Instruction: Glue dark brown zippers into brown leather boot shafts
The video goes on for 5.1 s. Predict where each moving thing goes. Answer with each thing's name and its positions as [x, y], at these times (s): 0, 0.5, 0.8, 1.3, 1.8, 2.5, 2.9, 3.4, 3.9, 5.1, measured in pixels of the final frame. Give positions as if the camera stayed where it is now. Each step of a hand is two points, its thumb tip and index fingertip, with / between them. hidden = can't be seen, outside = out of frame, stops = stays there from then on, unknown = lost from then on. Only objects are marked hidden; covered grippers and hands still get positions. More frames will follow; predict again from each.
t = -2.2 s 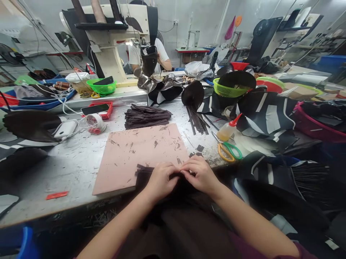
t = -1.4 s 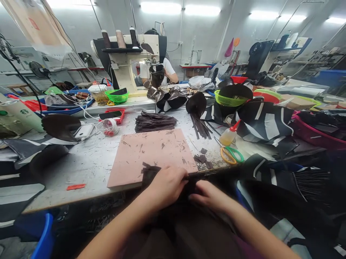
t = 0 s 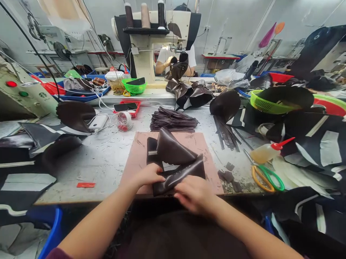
brown leather boot shaft with zipper and buckle strap: [176, 162] [173, 161] [180, 159] [182, 168] [184, 170] [185, 170] [186, 169] [184, 169] [181, 166] [179, 161]
left hand: [164, 180]/[162, 180] [154, 143]/[153, 141] [160, 180]/[166, 177] [158, 201]/[160, 192] [158, 201]/[160, 192] [166, 205]/[161, 189] [167, 200]/[166, 184] [173, 195]/[177, 182] [175, 191]/[177, 181] [199, 199]/[192, 173]
right hand: [179, 190]/[179, 189] [163, 178]/[163, 178] [165, 164]/[169, 168] [159, 175]/[161, 180] [158, 175]/[160, 179] [172, 173]/[174, 178] [173, 171]/[176, 179] [171, 170]/[172, 171] [187, 161]/[189, 157] [193, 159]/[191, 151]

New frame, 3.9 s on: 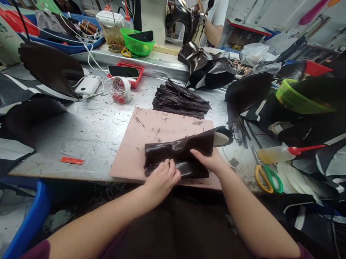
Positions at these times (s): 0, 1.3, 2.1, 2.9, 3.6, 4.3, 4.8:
brown leather boot shaft with zipper and buckle strap: [184, 154] [181, 149] [182, 146] [181, 155] [180, 152] stops
thin marking pen: hidden hidden hidden [295, 150] [183, 161] stops
left hand: [173, 180]/[176, 169] [198, 191]/[194, 163] [196, 184]/[193, 162] [166, 182]/[174, 175] [163, 180]/[170, 173] stops
right hand: [192, 150]/[194, 146] [198, 148]/[197, 139] unknown

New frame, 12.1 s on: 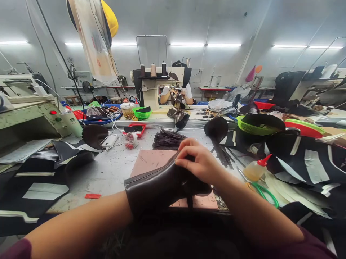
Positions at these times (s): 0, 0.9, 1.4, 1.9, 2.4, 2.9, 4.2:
brown leather boot shaft with zipper and buckle strap: [168, 184] [200, 170] [203, 119] stops
dark brown zipper: hidden hidden hidden hidden hidden [224, 132] [188, 193]
right hand: [176, 160]/[179, 163] [203, 145]/[201, 141] [193, 119]/[193, 117] [171, 144]/[170, 144] [173, 142]/[170, 140] [223, 124]/[220, 125] [180, 208]/[175, 194]

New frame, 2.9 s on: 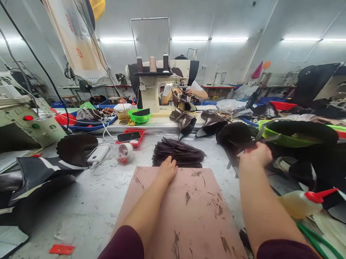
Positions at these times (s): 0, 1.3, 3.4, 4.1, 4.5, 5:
brown leather boot shaft with black taped lining: [61, 158] [61, 158] hidden outside outside outside
dark brown zipper: [251, 147] [207, 249] hidden [199, 245] stops
left hand: [176, 167]/[177, 164] [178, 248]/[178, 250] unknown
right hand: [253, 137]/[248, 138] outside/[188, 256] unknown

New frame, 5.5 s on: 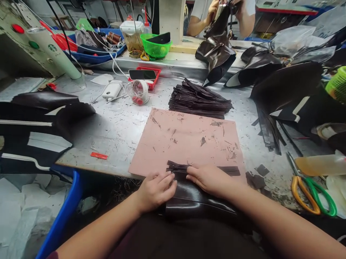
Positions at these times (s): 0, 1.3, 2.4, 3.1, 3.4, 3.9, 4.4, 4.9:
brown leather boot shaft with black taped lining: [197, 201] [198, 199] [201, 194] [200, 193] [200, 193] [202, 187] [205, 189] [205, 192]
left hand: [171, 185]/[176, 184] [174, 177]/[182, 170] [194, 175]/[200, 176] [196, 172]/[198, 172] [198, 172]/[205, 170] [204, 172]/[207, 172] [203, 170]/[209, 169] [202, 176]/[206, 175]
right hand: [187, 176]/[190, 179] [189, 170]/[194, 177] [209, 166]/[215, 174] [211, 168]/[215, 170] [213, 167]/[215, 169] [229, 164]/[238, 163] [225, 166]/[236, 171] [229, 167]/[238, 173]

